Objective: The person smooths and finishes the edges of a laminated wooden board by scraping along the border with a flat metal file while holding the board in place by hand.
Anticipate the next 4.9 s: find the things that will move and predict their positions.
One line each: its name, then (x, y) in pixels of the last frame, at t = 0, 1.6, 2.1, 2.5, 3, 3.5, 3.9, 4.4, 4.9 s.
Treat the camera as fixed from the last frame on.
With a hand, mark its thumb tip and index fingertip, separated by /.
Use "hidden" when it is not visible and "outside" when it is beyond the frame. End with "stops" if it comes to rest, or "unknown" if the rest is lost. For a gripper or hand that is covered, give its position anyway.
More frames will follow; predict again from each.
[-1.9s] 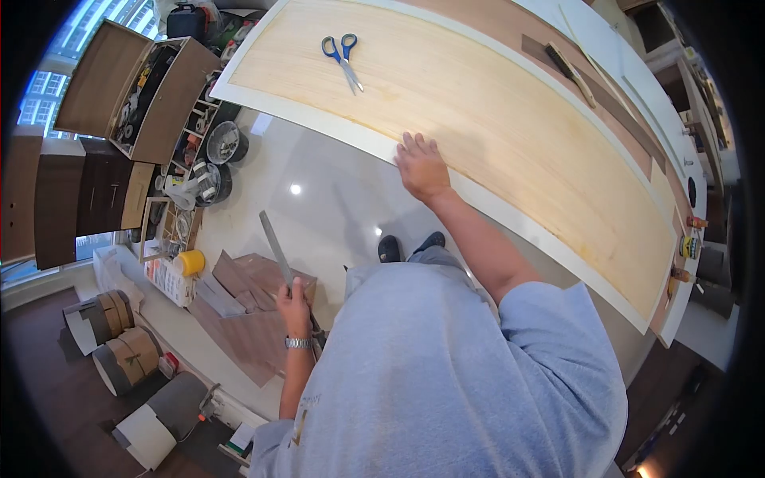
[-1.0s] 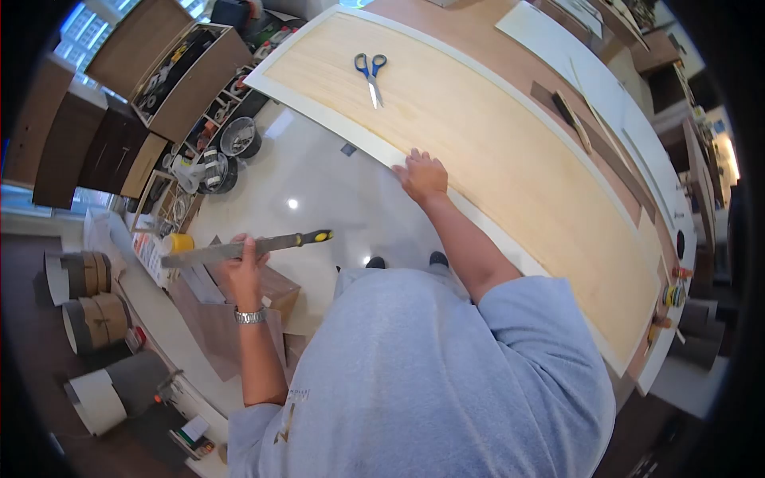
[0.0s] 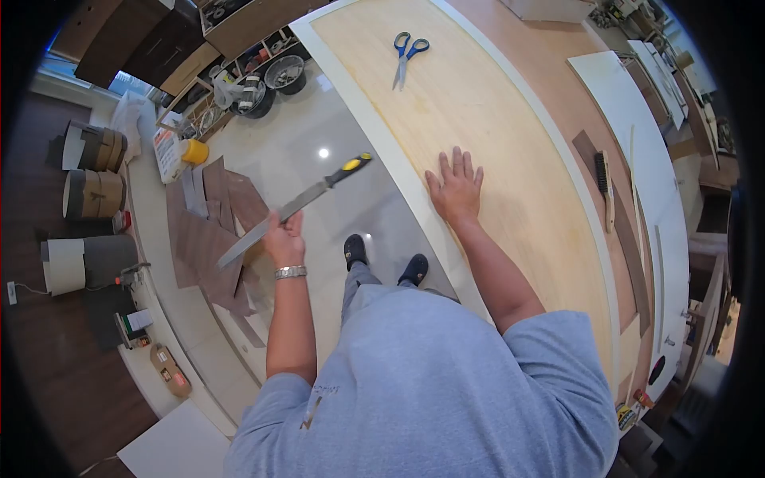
flat metal file with black and yellow handle: (294, 206) (296, 198) (296, 212) (263, 226) (261, 191) (274, 201) (274, 206) (271, 202) (292, 177)
left hand: (269, 212)/(271, 211) (272, 200)/(274, 201) (274, 213)/(276, 212) (244, 221)/(249, 223) (265, 194)/(259, 199) (275, 207)/(270, 206) (273, 214)/(269, 209) (276, 208)/(274, 201) (297, 185)/(299, 176)
right hand: (429, 174)/(444, 153) (430, 175)/(444, 154) (430, 175)/(445, 153) (386, 169)/(415, 147) (383, 165)/(412, 145) (381, 163)/(413, 145) (379, 156)/(413, 144) (412, 163)/(436, 156) (394, 189)/(418, 178)

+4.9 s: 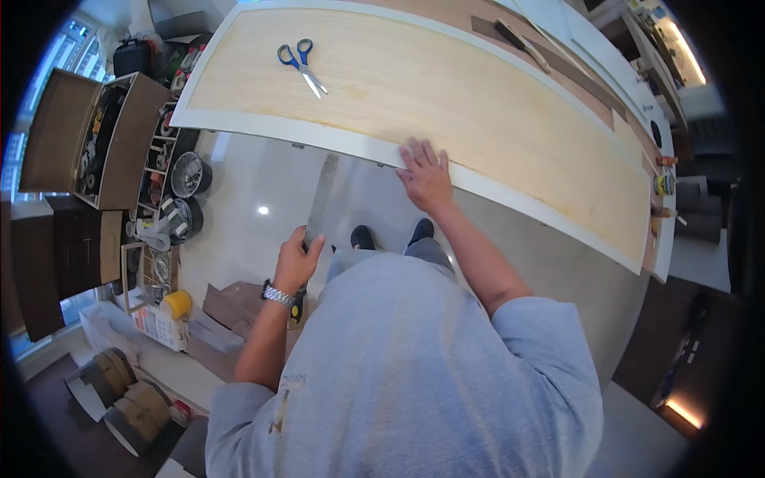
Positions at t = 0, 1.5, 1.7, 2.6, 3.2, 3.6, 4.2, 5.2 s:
flat metal file with black and yellow handle: (310, 238) (411, 185) (383, 204) (380, 198) (394, 176) (376, 193) (399, 165) (390, 173)
left hand: (321, 240)/(313, 232) (410, 202)/(411, 176) (387, 219)/(386, 194) (386, 213)/(381, 189) (396, 196)/(392, 172) (383, 209)/(377, 184) (400, 182)/(398, 158) (392, 192)/(389, 166)
right hand: (397, 173)/(405, 149) (491, 149)/(507, 136) (492, 149)/(507, 136) unknown

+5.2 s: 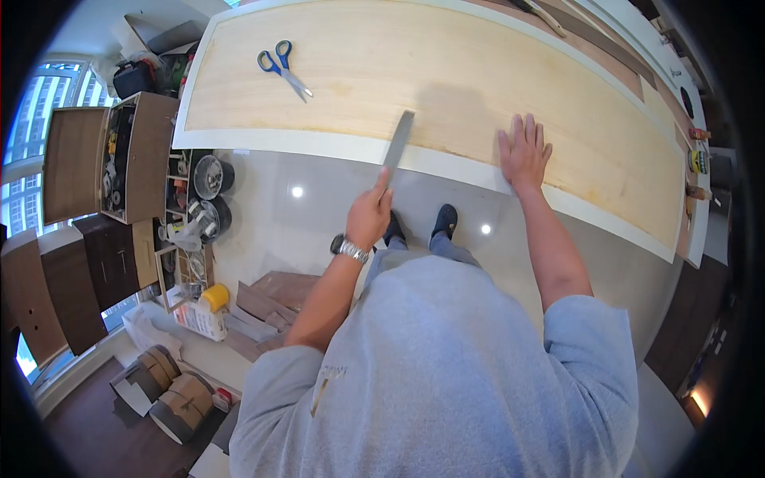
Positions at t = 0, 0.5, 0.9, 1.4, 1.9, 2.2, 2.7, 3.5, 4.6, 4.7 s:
flat metal file with black and yellow handle: (386, 174) (394, 186) (419, 170) (418, 177) (403, 179) (409, 166) (412, 165) (412, 193) (433, 231) (424, 237)
left hand: (390, 194)/(385, 168) (398, 205)/(394, 179) (418, 191)/(415, 163) (419, 196)/(416, 170) (407, 199)/(402, 173) (411, 189)/(407, 162) (413, 185)/(409, 159) (415, 196)/(407, 175) (402, 170)/(418, 118) (401, 170)/(418, 119)

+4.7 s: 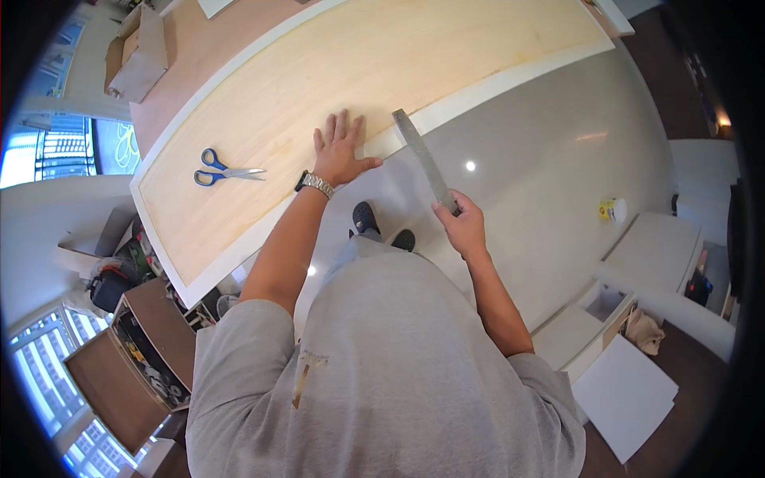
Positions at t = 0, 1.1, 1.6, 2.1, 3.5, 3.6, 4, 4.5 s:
flat metal file with black and yellow handle: (443, 194) (389, 202) (387, 181) (382, 166) (405, 184) (408, 156) (412, 158) (420, 149)
left hand: (380, 164)/(357, 117) (335, 152)/(333, 124) (332, 148)/(330, 121) (325, 144)/(322, 118) (343, 167)/(331, 124) unknown
right hand: (436, 205)/(441, 195) (382, 217)/(388, 200) (382, 196)/(385, 177) (379, 185)/(381, 166) (401, 197)/(405, 179) (404, 176)/(408, 158) (408, 175)/(411, 158) (415, 167)/(419, 149)

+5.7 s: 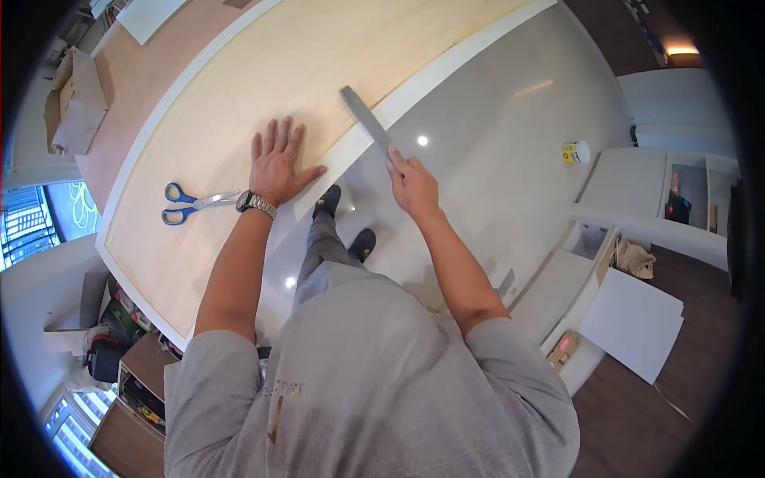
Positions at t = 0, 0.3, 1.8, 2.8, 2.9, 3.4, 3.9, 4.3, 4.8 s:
flat metal file with black and yellow handle: (390, 148) (390, 172) (385, 154) (386, 157) (385, 132) (400, 122) (403, 130) (412, 107) (416, 111)
right hand: (389, 167)/(388, 148) (389, 186)/(387, 168) (384, 174)/(383, 155) (387, 174)/(386, 156) (386, 151)/(386, 133) (400, 142)/(401, 123) (402, 150)/(401, 132) (412, 126)/(410, 110) (415, 132)/(416, 114)

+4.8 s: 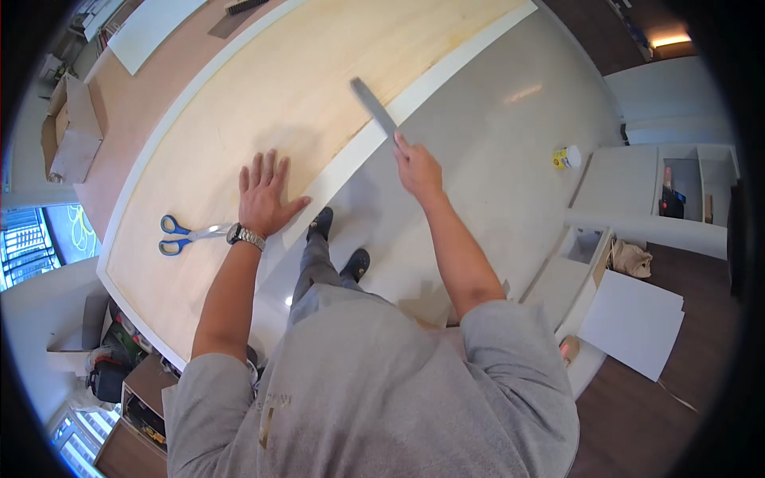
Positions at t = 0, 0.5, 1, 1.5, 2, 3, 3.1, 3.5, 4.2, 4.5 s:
flat metal file with black and yellow handle: (396, 136) (394, 142) (391, 163) (384, 187) (379, 195) (358, 158) (367, 168) (364, 165) (377, 204) (370, 158)
right hand: (395, 157)/(395, 140) (393, 164)/(392, 146) (390, 184)/(389, 167) (383, 199)/(382, 180) (375, 208)/(373, 190) (361, 183)/(358, 162) (369, 191)/(367, 171) (367, 185)/(364, 167) (379, 222)/(376, 204) (372, 179)/(370, 161)

